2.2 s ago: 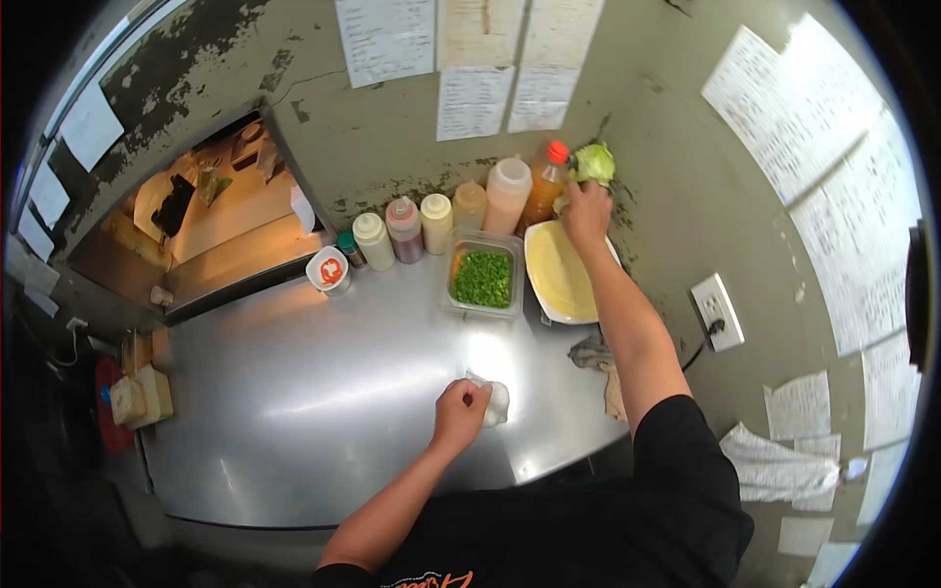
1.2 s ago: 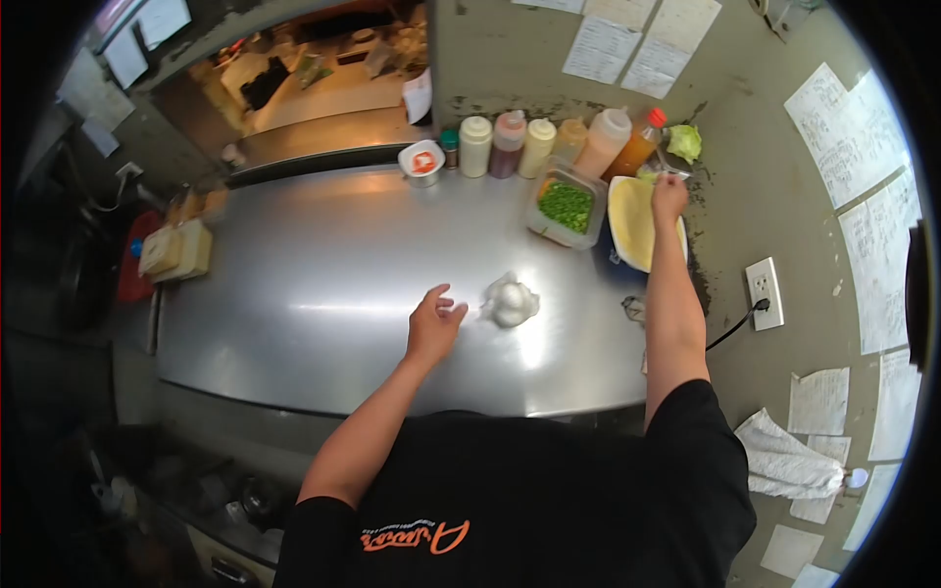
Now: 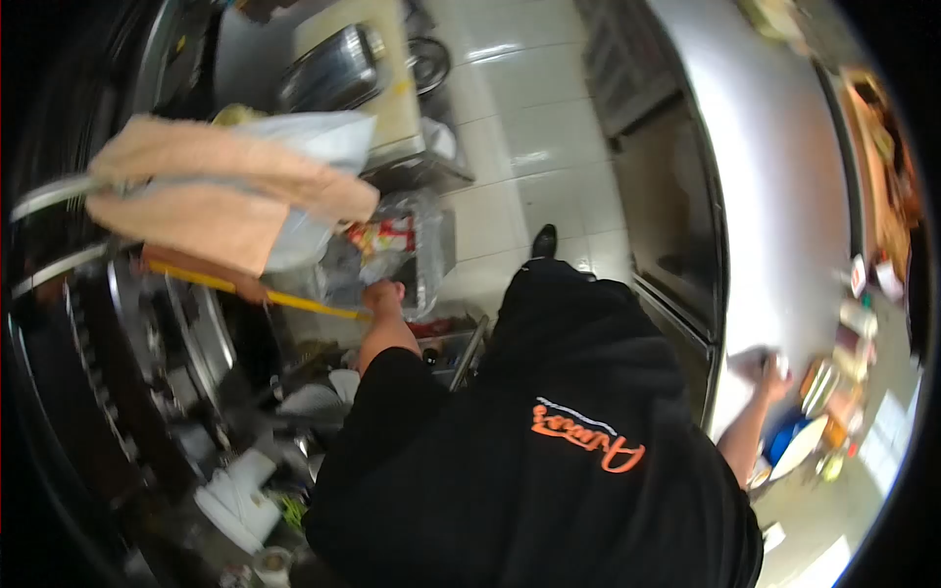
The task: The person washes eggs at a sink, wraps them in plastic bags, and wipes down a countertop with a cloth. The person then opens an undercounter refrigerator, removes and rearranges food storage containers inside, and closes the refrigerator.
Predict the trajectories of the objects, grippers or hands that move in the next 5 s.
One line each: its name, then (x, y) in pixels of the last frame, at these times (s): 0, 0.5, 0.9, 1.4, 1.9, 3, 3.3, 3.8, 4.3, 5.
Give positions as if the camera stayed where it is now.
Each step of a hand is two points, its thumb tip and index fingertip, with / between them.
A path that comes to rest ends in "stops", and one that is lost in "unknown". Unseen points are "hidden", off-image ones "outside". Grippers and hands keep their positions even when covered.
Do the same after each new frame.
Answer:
plastic bag of white eggs: (767, 365) (733, 370) (652, 369) (625, 330) (632, 313) (682, 305) (694, 337) hidden hidden hidden
steel refrigerator door: (670, 220) (688, 236) (659, 231) (621, 208) (705, 286) (659, 393) (648, 393) (654, 412) (691, 414) hidden
gray cloth: (753, 456) (753, 456) (753, 456) (753, 456) (753, 456) (753, 456) (753, 456) (753, 456) (753, 456) (774, 423)
beige cloth: (726, 476) (726, 476) (726, 476) (726, 476) (726, 476) (726, 476) (726, 476) (726, 476) (726, 476) (747, 400)
left hand: (368, 265)/(377, 277) (702, 350)/(713, 326) (657, 337)/(657, 332) (586, 296)/(564, 289) (692, 294)/(687, 318) (691, 346)/(688, 345) (706, 366)/(701, 368) (666, 344)/(659, 341) (634, 201)/(626, 182) (743, 402)/(770, 398)
right hand: (768, 353)/(786, 369) (756, 394)/(760, 384) (694, 375)/(694, 357) (669, 310)/(674, 306) (681, 341)/(696, 342) (632, 408)/(620, 401) (635, 408)/(621, 396) (642, 413)/(630, 394) (690, 382)/(683, 380) (776, 451)/(769, 448)

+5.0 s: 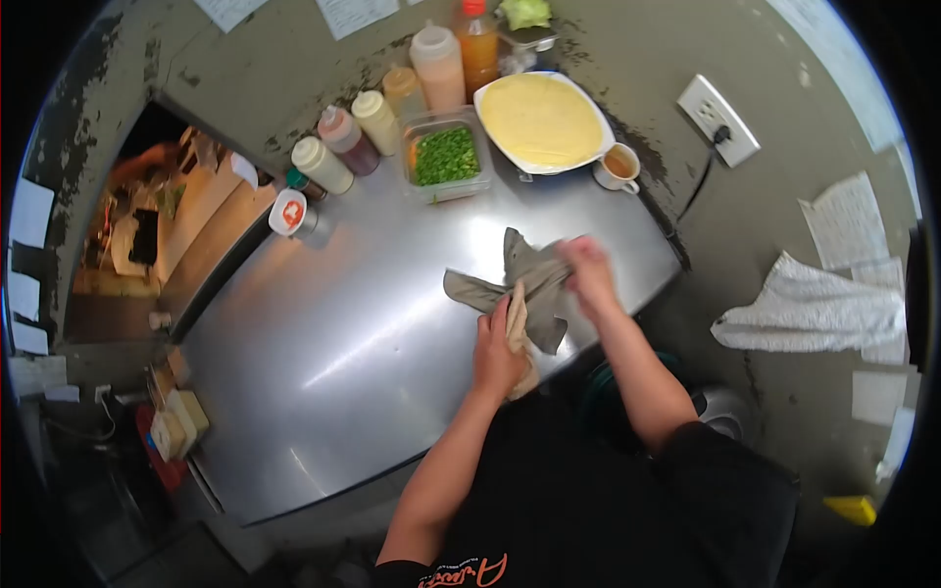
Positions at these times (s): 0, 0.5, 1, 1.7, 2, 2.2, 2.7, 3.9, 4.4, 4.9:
gray cloth: (526, 282) (494, 235) (436, 185) (403, 268) (388, 270) (427, 273) (516, 238) (393, 362) (430, 357) (430, 357)
beige cloth: (518, 341) (470, 363) (470, 363) (470, 363) (470, 363) (470, 363) (468, 356) (269, 497) (275, 477) (275, 477)
clear tub of chopped green onions: (447, 154) (444, 155) (348, 313) (440, 175) (444, 166) stops
clear tub of shredded carrots: hidden (440, 179) (317, 311) (315, 307) (343, 318) (344, 267) (378, 210) stops
left hand: (522, 348)/(499, 302) (410, 175)/(392, 180) (320, 350)/(317, 362) (348, 253)/(324, 255) (329, 352)/(330, 356) (319, 293)/(323, 300) (469, 348)/(448, 331) (262, 514)/(250, 513) (196, 485)/(194, 484) (175, 478)/(183, 476)
right hand: (563, 239)/(566, 254) (484, 243)/(480, 214) (415, 196)/(415, 171) (478, 170)/(478, 147) (400, 280)/(384, 268) (428, 274)/(417, 266) (502, 230)/(523, 190) (397, 387)/(380, 373) (205, 413)/(206, 395) (183, 420)/(178, 409)

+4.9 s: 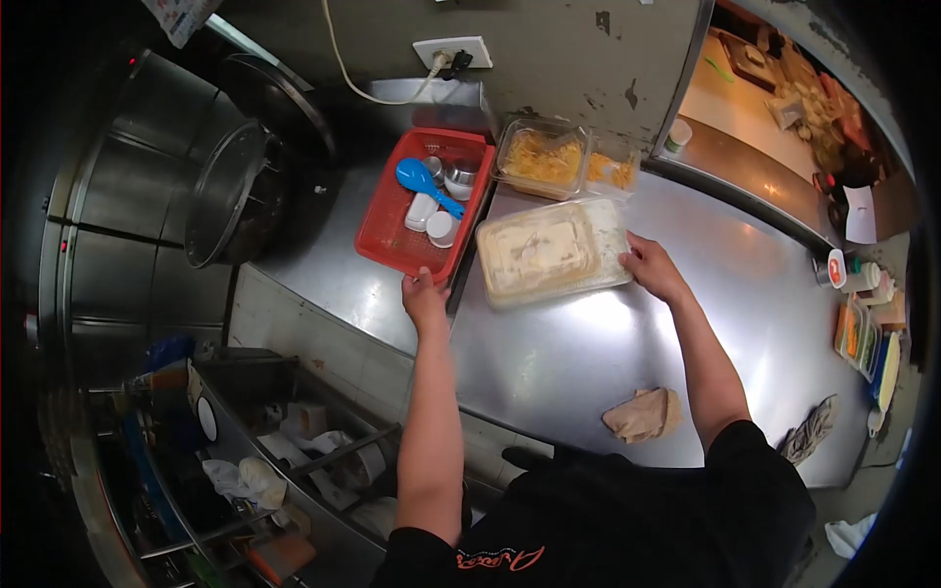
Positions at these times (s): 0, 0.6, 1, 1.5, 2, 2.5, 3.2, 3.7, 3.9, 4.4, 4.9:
steel refrigerator door: hidden hidden hidden hidden (678, 453) (665, 490) (609, 449) (567, 416) (551, 404) (572, 416) (572, 416)
cream-colored lidded container: (537, 250) (492, 249) (505, 276) (688, 511) (765, 523) (722, 541) (695, 497) (674, 467) (666, 455) (669, 455) (658, 448)
large pale yellow food container: (576, 253) (504, 261) (495, 234) (495, 234) (495, 234) hidden hidden hidden hidden hidden hidden
left hand: (426, 268)/(422, 269) (452, 294)/(459, 285) (478, 345)/(475, 334) (650, 503)/(664, 487) (755, 500)/(756, 476) (687, 547)/(686, 549) unknown
right hand: (627, 258)/(616, 233) (535, 229)/(544, 240) (535, 290)/(548, 288) (725, 502)/(714, 483) (789, 515)/(781, 496) (753, 540)/(749, 517) unknown

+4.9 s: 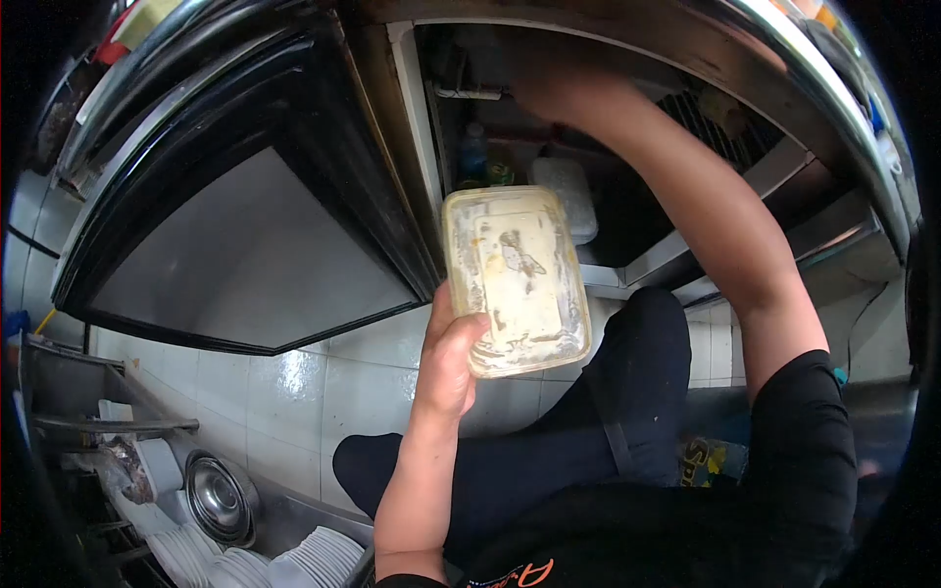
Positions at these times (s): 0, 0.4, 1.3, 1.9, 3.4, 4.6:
cream-colored lidded container: (515, 279) (507, 294) (507, 296) (500, 300) (497, 299) (507, 295)
left hand: (480, 318)/(479, 273) (476, 330)/(471, 285) (478, 319)/(471, 284) (479, 322)/(476, 290) (479, 326)/(466, 293) (477, 320)/(458, 289)
right hand: (510, 64)/(511, 45) (500, 42)/(495, 16) (530, 16)/outside (482, 23)/outside (562, 158)/(565, 116) (633, 24)/(676, 10)

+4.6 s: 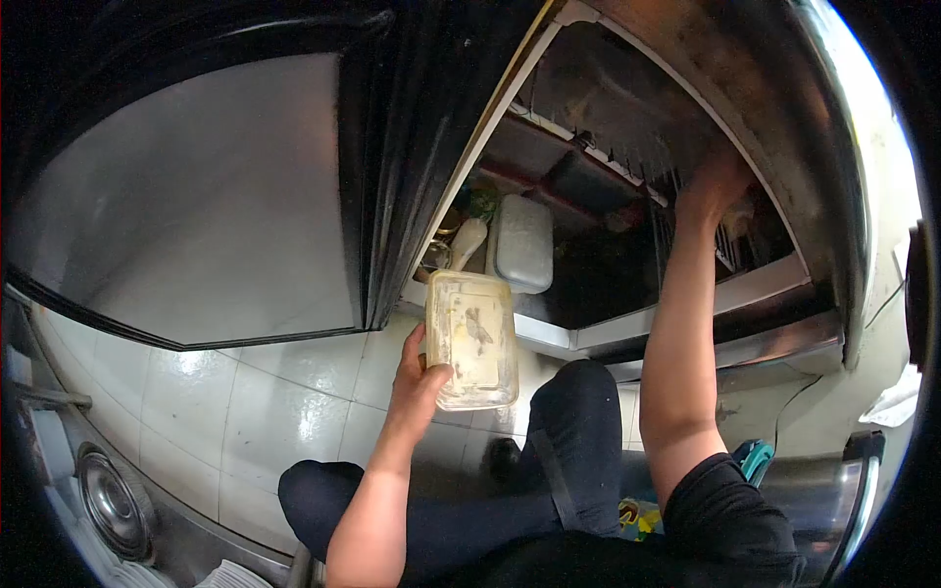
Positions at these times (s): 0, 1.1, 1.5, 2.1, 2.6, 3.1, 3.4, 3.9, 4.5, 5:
cream-colored lidded container: (472, 340) (482, 338) (595, 170) (572, 86) stops
clear square container with dumplings: (669, 140) (633, 129) (712, 216) (592, 305) (475, 350) (465, 357) (469, 358) (465, 352) (479, 359) (484, 367)
translucent plastic food container: hidden hidden hidden (739, 193) (730, 223) (686, 140) (661, 113) (667, 111) (672, 110) (658, 105)
left hand: (448, 367)/(423, 324) (449, 385)/(434, 324) (569, 184)/(562, 154) (594, 308)/(556, 265) (463, 356)/(450, 333) (455, 361)/(443, 340) (458, 360)/(444, 338) (454, 357)/(438, 332) (468, 362)/(452, 339) (476, 373)/(460, 348)
right hand: (707, 113)/(740, 114) (695, 182)/(702, 164) (756, 268)/(763, 255) (704, 291)/(725, 265) (746, 266)/(758, 264) (718, 174)/(736, 168) (678, 121)/(695, 92) (556, 68)/(582, 34) (716, 111)/(730, 99) (663, 67)/(677, 54)

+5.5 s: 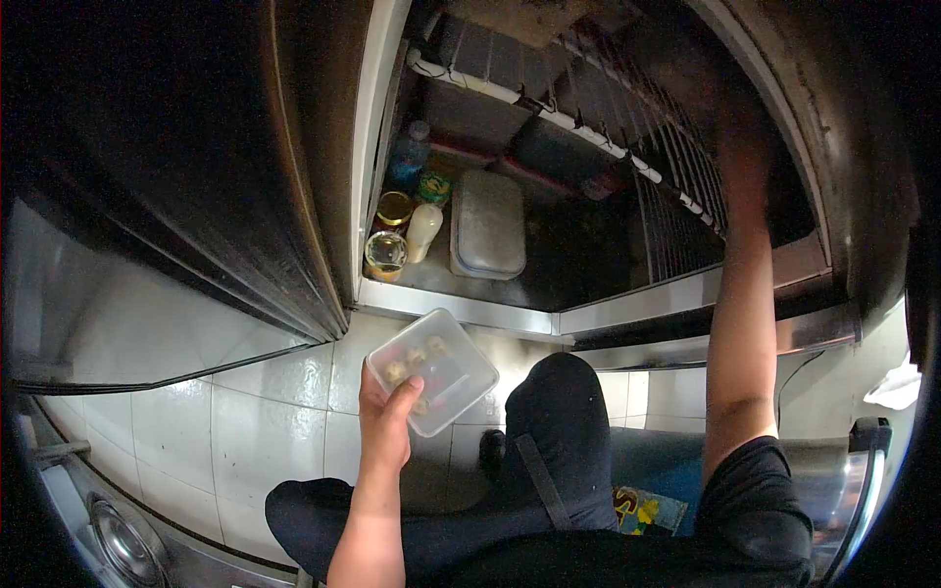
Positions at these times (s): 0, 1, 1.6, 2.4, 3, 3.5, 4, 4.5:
steel refrigerator door: (132, 294) (132, 294) (132, 294) (132, 294) (132, 294) (132, 294) (114, 253) (81, 287)
clear square container with dumplings: (432, 372) (446, 379) (442, 381) (451, 405) (644, 98) hidden hidden hidden
translucent plastic food container: (684, 81) hidden (620, 55) hidden hidden hidden hidden hidden
left hand: (417, 382)/(402, 351) (433, 389)/(417, 360) (425, 390)/(410, 360) (371, 387)/(417, 341) (360, 382)/(394, 351) (299, 444)/(296, 390) unknown
right hand: (718, 103)/(728, 88) (656, 19)/(663, 14) (707, 83)/(711, 75) (507, 464)/(463, 371) (649, 106)/(668, 75) (552, 387)/(568, 337) (545, 269)/(548, 264) (550, 238)/(557, 233)

